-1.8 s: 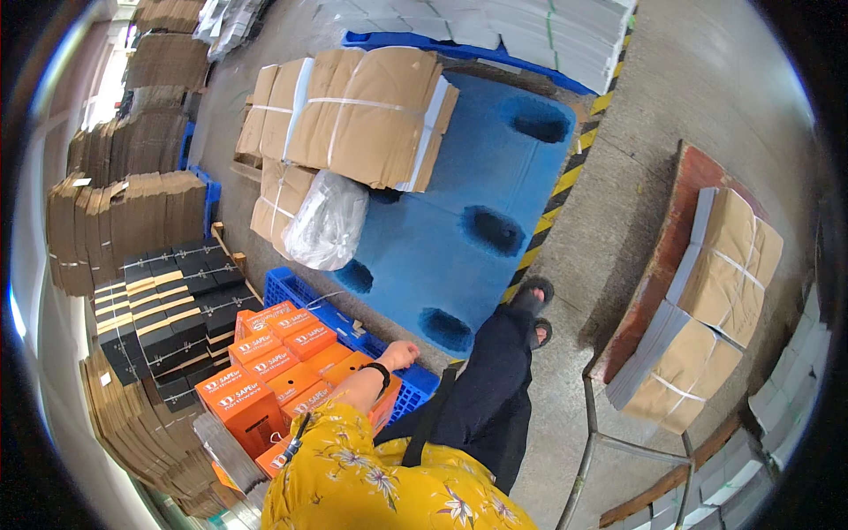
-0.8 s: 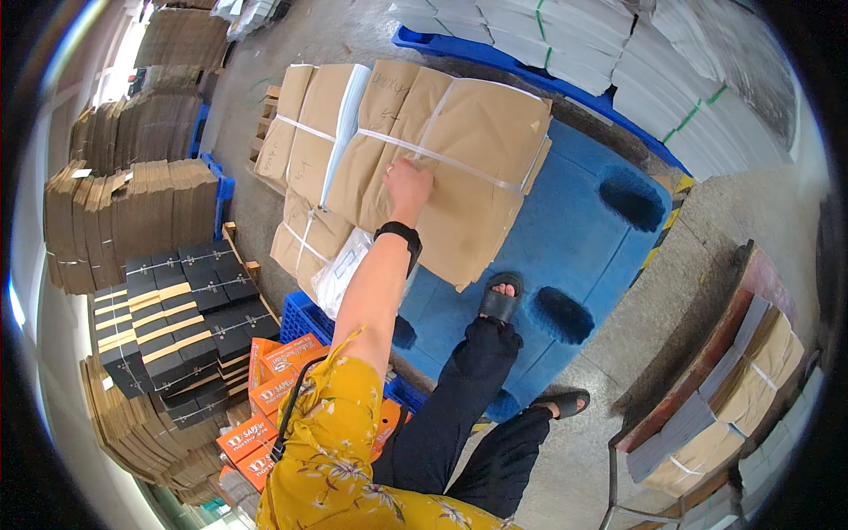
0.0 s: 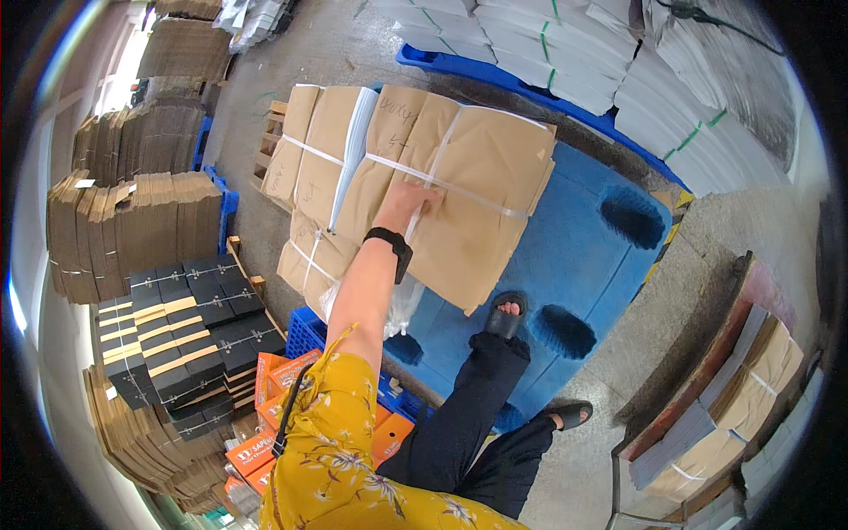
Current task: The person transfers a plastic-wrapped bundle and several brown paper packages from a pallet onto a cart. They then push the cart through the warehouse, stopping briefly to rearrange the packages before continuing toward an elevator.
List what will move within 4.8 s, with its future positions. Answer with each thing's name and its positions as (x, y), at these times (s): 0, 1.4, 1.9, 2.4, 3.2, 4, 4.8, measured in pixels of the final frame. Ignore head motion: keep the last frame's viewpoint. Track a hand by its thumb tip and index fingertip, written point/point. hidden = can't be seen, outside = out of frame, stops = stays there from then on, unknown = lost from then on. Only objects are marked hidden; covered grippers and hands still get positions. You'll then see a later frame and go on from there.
brown paper package with white straps: (450, 192) (510, 225) (660, 335) (712, 455) (696, 462) (697, 473) (697, 473)
brown paper package with white straps: (520, 214) (520, 214) (520, 214) (520, 214) (671, 494) (723, 397) (520, 242)
left hand: (430, 193)/(423, 195) (511, 220)/(510, 237) (691, 340)/(686, 354) (729, 470)/(726, 472) (710, 468)/(709, 470) (685, 420)/(683, 411) (499, 297)/(500, 301)
right hand: (594, 516)/(594, 512) outside outside outside outside outside outside

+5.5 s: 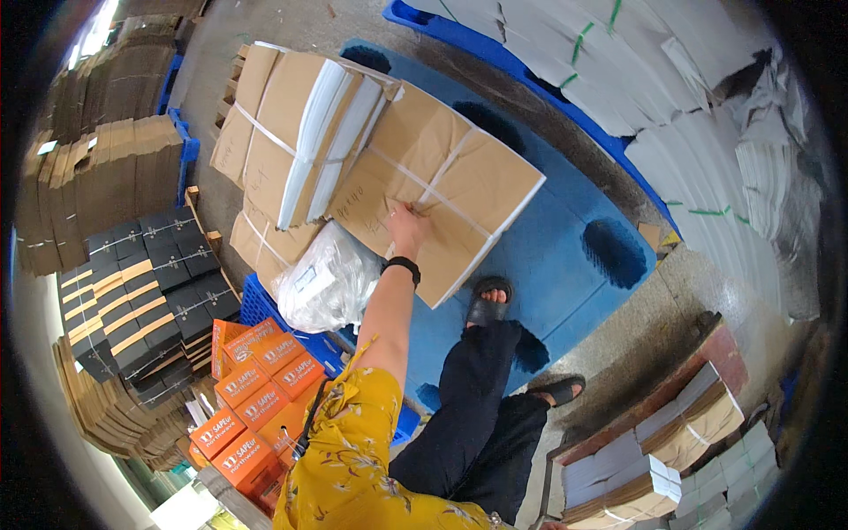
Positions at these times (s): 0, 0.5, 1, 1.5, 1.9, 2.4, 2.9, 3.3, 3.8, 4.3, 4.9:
brown paper package with white straps: (437, 192) (436, 194) (440, 193) (468, 214) (555, 296) (674, 417) (708, 451) (708, 436) (709, 440) (710, 417) (714, 420)
left hand: (421, 217)/(409, 209) (425, 219)/(413, 210) (430, 219)/(422, 224) (436, 215)/(431, 239) (525, 277)/(517, 297) (697, 404)/(686, 416) (723, 458)/(717, 461) (726, 446)/(722, 446) (725, 446)/(721, 447) (717, 441)/(713, 442) (722, 449)/(719, 446)
right hand: outside/(541, 529) (561, 515)/(553, 515) (557, 509)/(557, 499) (534, 513)/(527, 513) (560, 461)/(577, 445) (622, 479)/(619, 467) (630, 495)/(627, 487) (620, 477)/(618, 465) (664, 492)/(648, 475) (652, 461)/(647, 448) (657, 447)/(666, 435)

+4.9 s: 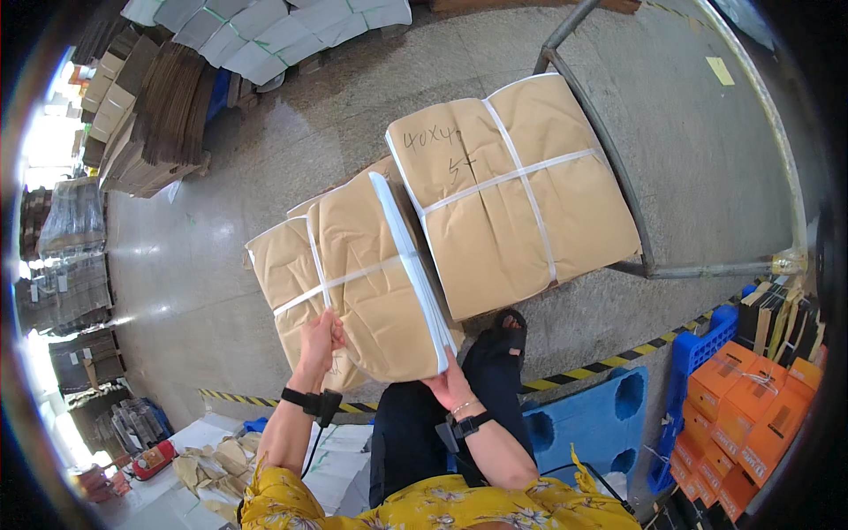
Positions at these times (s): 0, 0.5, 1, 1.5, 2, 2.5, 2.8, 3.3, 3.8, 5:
brown paper package with white straps: (351, 281) (347, 259) (355, 267) stops
left hand: (329, 308)/(339, 323) (341, 274)/(351, 287) (340, 312)/(321, 300) (486, 504)/(490, 501) (547, 502)/(551, 497) outside outside outside outside outside
right hand: (447, 347)/(432, 343) (431, 351)/(422, 347) (458, 381)/(456, 378) (525, 393)/(525, 389) (540, 380)/(539, 375) (528, 450)/(530, 444) (517, 482)/(522, 477) (522, 476)/(527, 470) (525, 489)/(531, 485) (553, 470)/(560, 465)

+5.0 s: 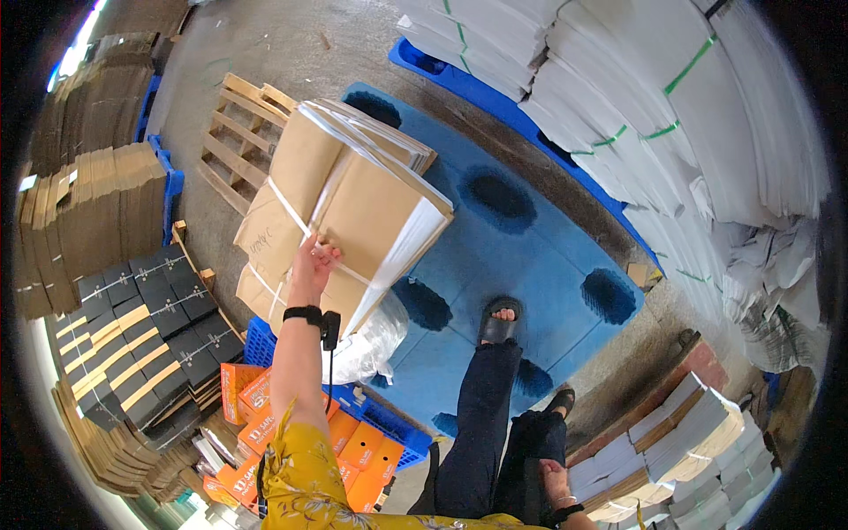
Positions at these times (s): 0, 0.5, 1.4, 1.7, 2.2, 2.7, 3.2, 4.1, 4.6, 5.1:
folded brown paper package marked 40x40: (338, 219) (344, 224) (570, 359) (613, 420) (667, 509) stops
left hand: (313, 235)/(318, 242) (314, 231)/(324, 241) (547, 361)/(546, 373) (595, 426)/(589, 438) (672, 519)/(665, 526) (666, 516)/(662, 519) (662, 513)/(658, 513) (660, 510)/(656, 511) (658, 510)/(655, 512) (671, 511)/(668, 513)
right hand: (542, 461)/(537, 462) (541, 461)/(536, 461) (592, 414)/(584, 397) (554, 459)/(548, 446) (599, 524)/(591, 508) (616, 519)/(608, 509) (605, 518)/(596, 509) (603, 514)/(596, 508) (606, 519)/(599, 512) (613, 517)/(606, 513)

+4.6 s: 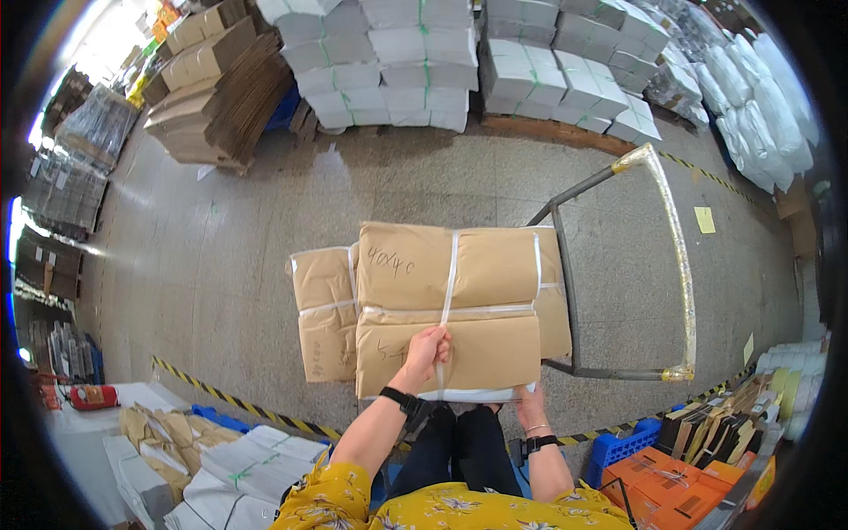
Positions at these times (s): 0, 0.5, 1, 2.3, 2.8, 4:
brown paper package with white straps: (553, 291) (553, 291) (553, 291) (553, 291) (553, 291) (538, 315)
brown paper package with white straps: (326, 314) (326, 314) (326, 314) (326, 314) hidden (341, 347)
folded brown paper package marked 40x40: (448, 311) (445, 298) (442, 302) (439, 308) (439, 308) (442, 331)
red platform cart with metal handle: (464, 325) (464, 325) (464, 325) (506, 319) (526, 336) (468, 321)
left hand: (444, 325)/(447, 338) (420, 318)/(424, 331) (432, 333)/(425, 324) (672, 338)/(659, 330) (657, 334)/(650, 337) (662, 358)/(668, 361)
right hand: (515, 380)/(522, 369) (505, 373)/(518, 357) (502, 368)/(510, 352) (663, 250)/(657, 248) (629, 198)/(622, 198) (649, 230)/(651, 222)

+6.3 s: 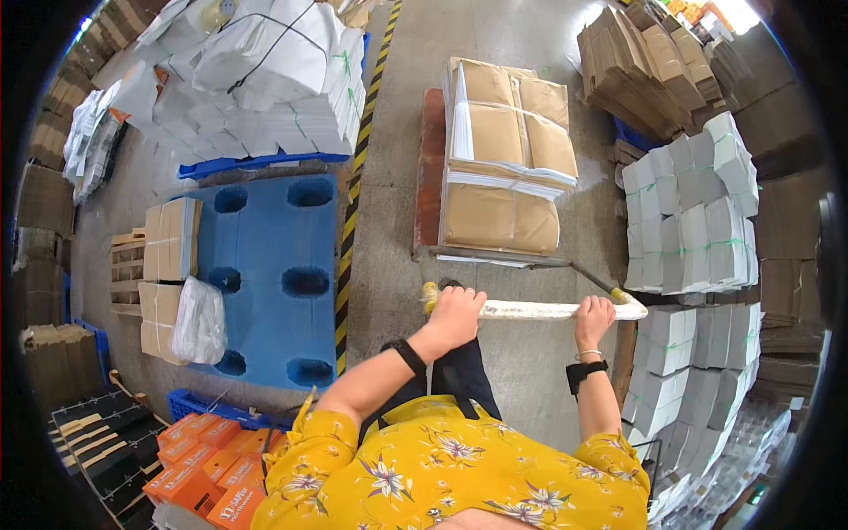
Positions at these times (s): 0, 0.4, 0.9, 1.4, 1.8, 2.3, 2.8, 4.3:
brown paper package with white straps: (501, 216) (504, 250) (536, 313) stops
brown paper package with white straps: (501, 68) (510, 90) (507, 130) stops
folded brown paper package marked 40x40: (510, 126) (518, 162) (549, 226) (549, 226) (549, 226) (551, 230) (560, 249) (574, 312)
red platform cart with metal handle: (480, 192) (485, 217) (487, 245) (482, 264) (493, 268) stops
left hand: (474, 318)/(472, 303) (461, 363)/(462, 351) (480, 419)/(480, 407) (496, 374)/(496, 360) (541, 237)/(546, 219) (541, 222)/(529, 221) (549, 206)/(539, 208) (559, 262)/(553, 265)
right hand: (587, 300)/(586, 305) (589, 338)/(587, 341) (596, 383)/(596, 380) (570, 426)/(588, 418) (565, 434)/(577, 427) (559, 441)/(571, 433) (561, 431)/(575, 424) (561, 426)/(575, 420)

